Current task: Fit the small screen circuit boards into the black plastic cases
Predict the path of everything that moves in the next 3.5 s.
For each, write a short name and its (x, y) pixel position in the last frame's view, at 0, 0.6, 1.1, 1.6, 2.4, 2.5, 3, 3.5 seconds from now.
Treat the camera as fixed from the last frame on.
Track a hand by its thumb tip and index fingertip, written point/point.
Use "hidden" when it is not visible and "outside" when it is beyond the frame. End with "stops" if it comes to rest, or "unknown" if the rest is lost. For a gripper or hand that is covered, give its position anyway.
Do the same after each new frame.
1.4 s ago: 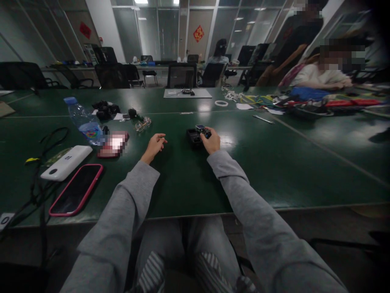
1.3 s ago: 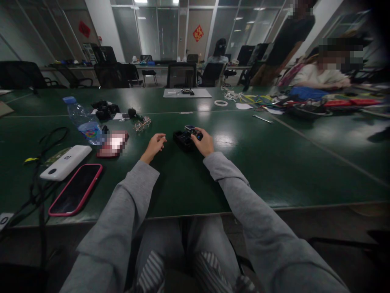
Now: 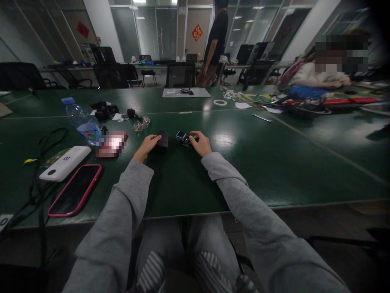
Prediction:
green circuit board with small screen: (183, 138) (186, 138) (189, 138) (189, 137) (191, 137) stops
left hand: (161, 136)/(161, 138) (166, 138)/(158, 133) (170, 141)/(159, 133) (161, 136)/(162, 137) (161, 135)/(159, 137) (160, 135)/(158, 137) (165, 142)/(160, 133) (160, 136)/(159, 135)

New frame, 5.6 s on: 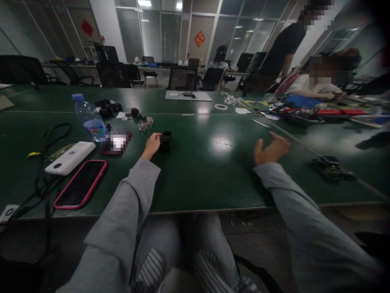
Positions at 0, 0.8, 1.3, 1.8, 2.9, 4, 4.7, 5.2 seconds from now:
black plastic case: (165, 141) (244, 147) (265, 148) (289, 149) (182, 138) (192, 137) (187, 135) (184, 132)
green circuit board with small screen: (331, 168) (331, 168) (331, 168) hidden hidden (193, 133) (189, 131) (189, 129)
left hand: (159, 137)/(162, 135) (166, 144)/(172, 142) (167, 144)/(172, 142) (167, 144)/(173, 142) (169, 126)/(170, 125) (174, 131)/(182, 133) (191, 139)/(176, 124) (189, 140)/(173, 119)
right hand: (247, 138)/(256, 133) (244, 154)/(247, 140) unknown

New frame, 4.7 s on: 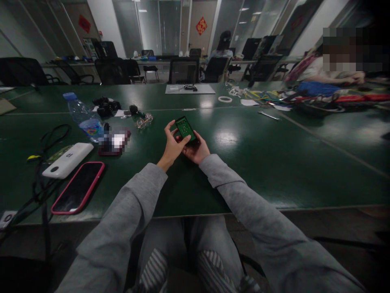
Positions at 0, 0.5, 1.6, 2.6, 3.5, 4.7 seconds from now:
black plastic case: (186, 132) (183, 129) (192, 127) (182, 124) (190, 133) (181, 131)
green circuit board with small screen: (185, 129) (184, 127) hidden (187, 121) hidden hidden
left hand: (191, 137)/(174, 121) (188, 138)/(170, 115) (194, 134)/(193, 127) (180, 133)/(172, 120) (189, 144)/(184, 128) (172, 126)/(185, 129)
right hand: (192, 132)/(183, 132) (188, 130)/(183, 133) (191, 135)/(196, 122) (184, 133)/(184, 128) (188, 143)/(191, 129) (199, 130)/(199, 121)

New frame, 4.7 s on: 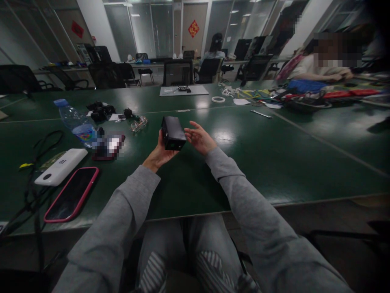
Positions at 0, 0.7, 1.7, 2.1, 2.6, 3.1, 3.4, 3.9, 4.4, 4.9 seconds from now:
black plastic case: (173, 133) (168, 132) (172, 138) (172, 137) (187, 124) (181, 138) stops
green circuit board with small screen: hidden (167, 131) (171, 135) (170, 135) (166, 140) (165, 138) (167, 139) (168, 140) (166, 141) (165, 145)
left hand: (164, 129)/(177, 130) (168, 131)/(169, 135) (162, 130)/(168, 135) (160, 130)/(171, 136) (158, 130)/(168, 134) (155, 128)/(168, 134) (156, 129)/(169, 134) (161, 129)/(170, 135) (163, 131)/(164, 141) (164, 135)/(160, 146)
right hand: (191, 131)/(191, 122) (184, 131)/(185, 125) (172, 146)/(174, 129) (173, 143)/(174, 128) (187, 130)/(190, 116) (182, 141)/(183, 132) (180, 139)/(183, 134) (188, 134)/(186, 132) (183, 143)/(184, 134) (181, 145)/(182, 135)

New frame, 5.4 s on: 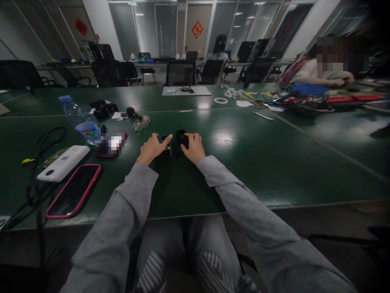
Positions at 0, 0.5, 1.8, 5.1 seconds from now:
black plastic case: (182, 138) (188, 136) (189, 138) (327, 151)
green circuit board with small screen: (166, 144) (164, 137) (162, 138) hidden
left hand: (171, 138)/(160, 137) (163, 136)/(158, 133) (165, 143)/(159, 136) (175, 145)/(179, 141)
right hand: (183, 145)/(185, 135) (189, 136)/(192, 134) (197, 132)/(198, 132) unknown

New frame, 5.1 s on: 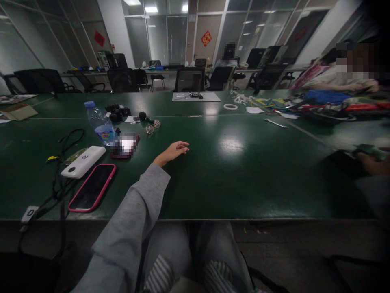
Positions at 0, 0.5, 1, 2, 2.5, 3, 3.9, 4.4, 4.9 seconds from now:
black plastic case: (347, 161) hidden hidden (187, 141) stops
left hand: (186, 149)/(189, 145) (186, 150)/(189, 146) (185, 140)/(188, 141) (186, 145)/(185, 144) (185, 151)/(185, 146) (185, 151)/(185, 149) (186, 150)/(184, 146) stops

